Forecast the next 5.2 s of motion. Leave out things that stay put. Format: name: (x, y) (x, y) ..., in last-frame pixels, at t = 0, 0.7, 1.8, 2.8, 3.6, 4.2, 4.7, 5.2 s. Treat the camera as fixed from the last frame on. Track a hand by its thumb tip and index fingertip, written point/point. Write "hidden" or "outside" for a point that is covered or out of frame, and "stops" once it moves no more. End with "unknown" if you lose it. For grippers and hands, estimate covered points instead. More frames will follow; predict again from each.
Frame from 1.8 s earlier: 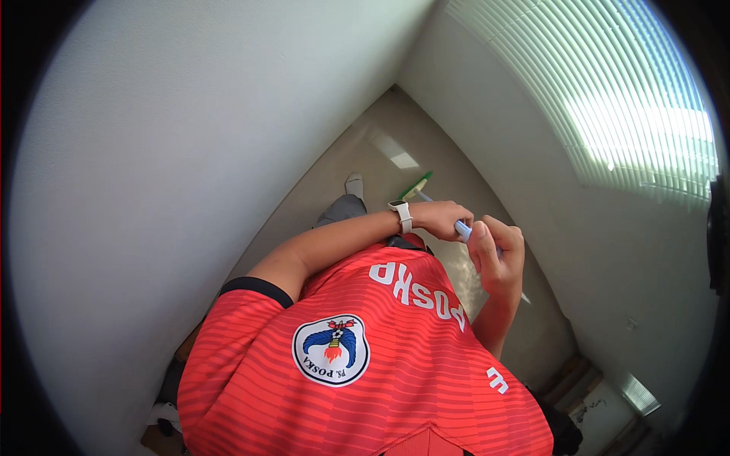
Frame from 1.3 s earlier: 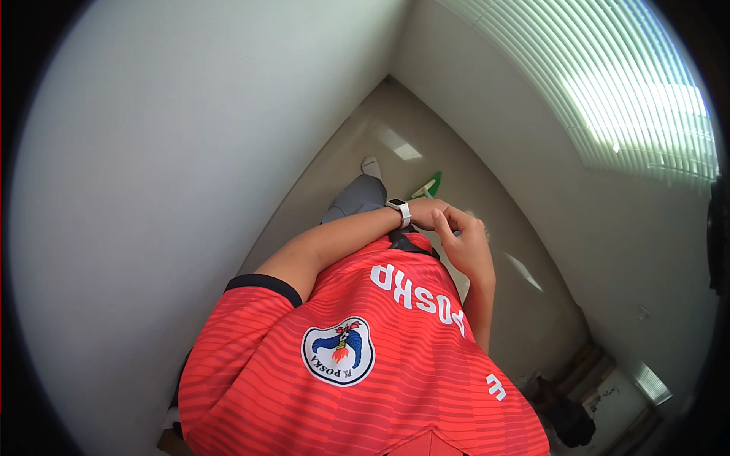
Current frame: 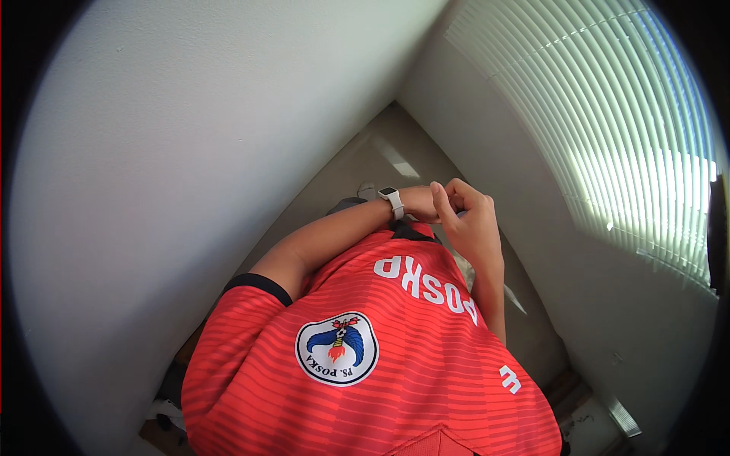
green broom with a light blue handle: (454, 210) (418, 173) (457, 232) (378, 221) (371, 228) (292, 305) (288, 304) (247, 353)
left hand: (450, 221)/(461, 218) (440, 192)/(436, 185) (448, 236)/(454, 226) (413, 214)/(401, 210) (398, 210)/(385, 204) (321, 288)/(311, 285) (325, 291)/(315, 281) (277, 339)/(275, 330)
right hand: (435, 187)/(446, 205) (428, 183)/(440, 193) (432, 215)/(445, 231) (435, 233)/(461, 236) (364, 294)/(367, 281) (324, 332)/(322, 329) (258, 367)/(265, 369) (255, 376)/(270, 386)

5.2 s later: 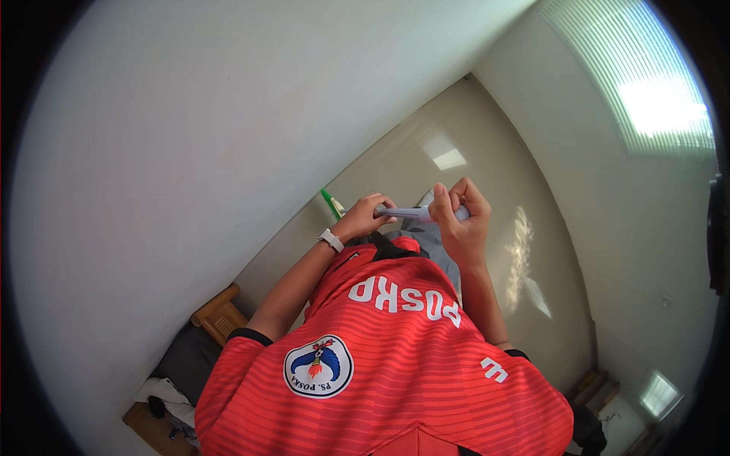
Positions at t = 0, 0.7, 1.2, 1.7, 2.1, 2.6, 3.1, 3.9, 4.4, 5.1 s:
green broom with a light blue handle: (372, 212) (382, 197) (338, 229) (345, 239) (348, 235) (375, 211) (419, 167) (461, 142) (462, 137) (469, 143)
left hand: (395, 220)/(391, 210) (392, 203)/(397, 188) (353, 228)/(351, 217) (354, 228)/(359, 222) (398, 241)/(387, 246) (420, 219)/(407, 227) (449, 194)/(435, 197) (499, 171)/(486, 167) (467, 168)/(457, 176) (471, 165)/(462, 175)
right hand: (437, 187)/(454, 209) (350, 243)/(374, 246) (358, 236)/(367, 227) (343, 252)/(350, 248) (349, 243)/(346, 240) (360, 218)/(361, 213) (407, 183)/(405, 180) (443, 156)/(440, 152) (442, 150)/(443, 142) (450, 154)/(451, 149)

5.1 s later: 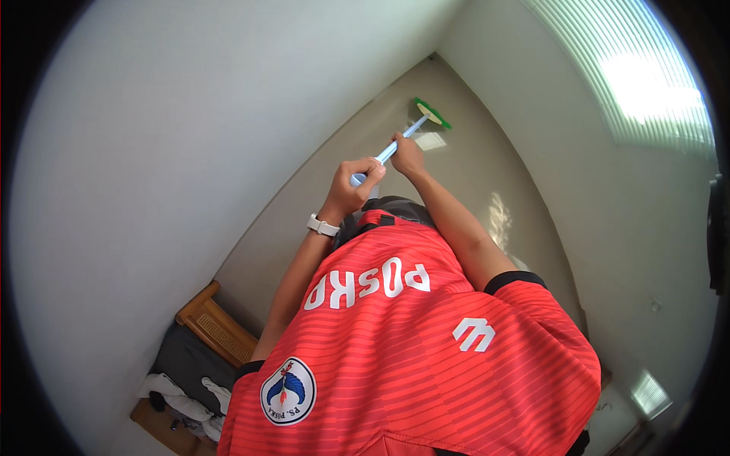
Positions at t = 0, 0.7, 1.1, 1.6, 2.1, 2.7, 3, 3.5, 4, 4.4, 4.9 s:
green broom with a light blue handle: (403, 138) (341, 182) (384, 133) (307, 196) (334, 172) (318, 192) (313, 228) (338, 257) (347, 255) (336, 270) (345, 273)
left hand: (382, 170)/(375, 181) (413, 175)/(398, 183) (373, 161)/(366, 174) (312, 201)/(308, 217) (335, 202)/(327, 210) (277, 225)/(280, 225) (260, 245)/(260, 251) (308, 249)/(301, 240) (317, 254)/(313, 229) (315, 251)/(311, 237) (331, 261)/(330, 250)
right hand: (393, 148)/(395, 142) (354, 165)/(351, 161) (375, 145)/(379, 134) (314, 201)/(314, 195) (337, 180)/(337, 169) (330, 198)/(333, 188) (328, 226)/(331, 219) (344, 261)/(354, 253) (349, 248)/(351, 239) (335, 227)/(324, 238) (340, 246)/(334, 254)

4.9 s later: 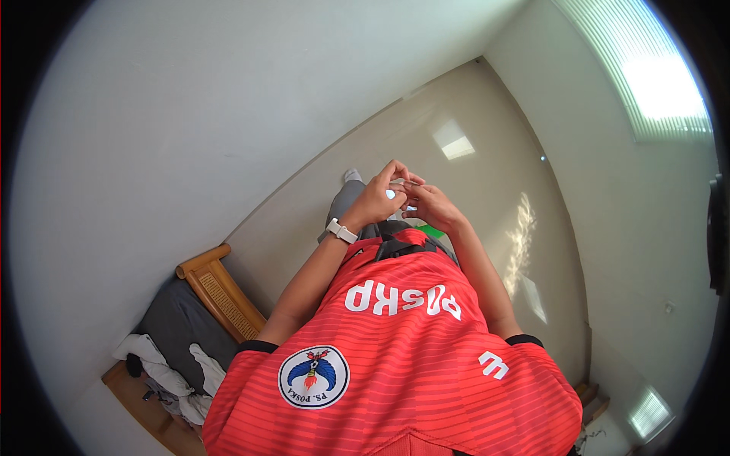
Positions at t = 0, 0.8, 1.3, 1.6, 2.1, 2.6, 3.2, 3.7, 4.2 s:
green broom with a light blue handle: (411, 211) (409, 199) (407, 159) (413, 154) (410, 212) (397, 233) (337, 186) (346, 214) (352, 278)
left hand: (402, 192)/(404, 179) (399, 169)/(398, 160) (426, 191)/(433, 186) (430, 206)/(437, 209) (389, 190)/(393, 194) (380, 219)/(390, 223) (332, 239)/(345, 239) (308, 238)/(316, 224) (329, 291)/(338, 290)
right hand: (409, 183)/(399, 192) (411, 188)/(403, 198) (406, 157)/(403, 148) (412, 149)/(408, 143) (402, 209)/(406, 202) (390, 235)/(397, 231) (341, 184)/(346, 179) (346, 209)/(355, 202) (345, 263)/(344, 255)

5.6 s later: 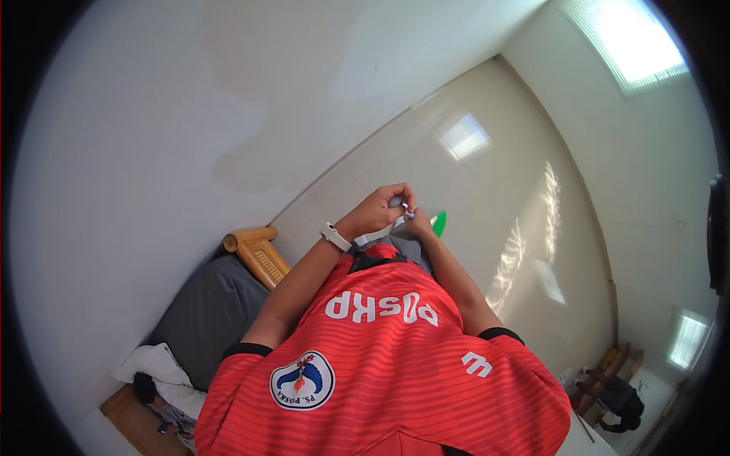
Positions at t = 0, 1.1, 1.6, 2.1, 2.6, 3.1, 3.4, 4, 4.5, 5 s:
green broom with a light blue handle: (414, 218) (411, 247) (373, 192) (411, 240) (385, 224) (378, 214) (418, 264) (394, 264) (341, 255) (292, 279)
left hand: (408, 210)/(409, 210) (400, 224)/(406, 226) (417, 247)/(434, 246) (403, 234)/(411, 233) (422, 262)/(436, 258) (424, 271)/(428, 260) (426, 264)/(427, 260) (429, 314)/(429, 299) (380, 295)/(377, 289) (361, 273)/(346, 273)
right hand: (403, 219)/(411, 216) (402, 249)/(412, 246) (373, 192)/(374, 188) (400, 236)/(401, 231) (384, 223)/(388, 222) (379, 216)/(382, 211) (406, 247)/(410, 244) (391, 266)/(389, 253) (346, 254)/(349, 244) (325, 255)/(329, 246)

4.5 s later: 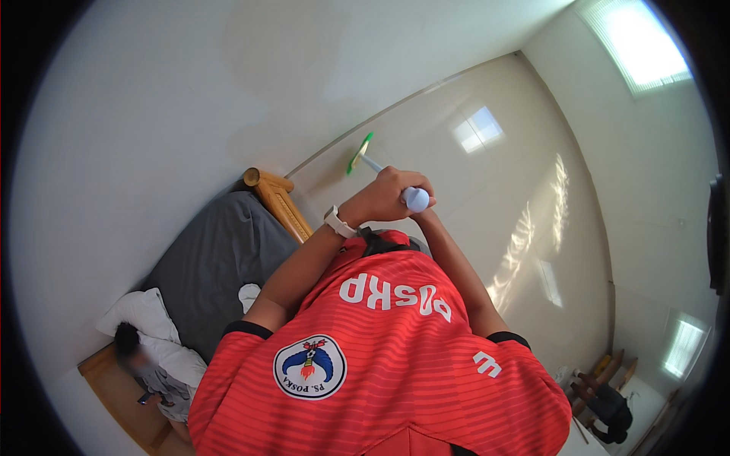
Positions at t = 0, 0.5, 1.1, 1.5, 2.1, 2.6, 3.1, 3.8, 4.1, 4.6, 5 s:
green broom with a light blue handle: (384, 173) (325, 199) (376, 156) (358, 158) (329, 196) (385, 164) (351, 201) (408, 180) (415, 170) (378, 200) (395, 203)
left hand: (429, 204)/(426, 198) (411, 181)/(393, 184) (387, 182)/(369, 184) (407, 174)/(387, 181) (395, 181)/(378, 188) (402, 201)/(385, 203) (422, 206)/(405, 214) (426, 205)/(412, 214) (433, 200)/(419, 210) (441, 191)/(421, 200) (422, 187)/(405, 196)
right hand: (384, 182)/(385, 175) (360, 184)/(363, 177) (366, 170)/(374, 165) (360, 167)/(367, 161) (353, 177)/(360, 177) (381, 172)/(389, 170) (366, 200)/(365, 203) (390, 195)/(398, 187) (400, 184)/(409, 178) (382, 214)/(385, 210) (366, 202)/(369, 200)

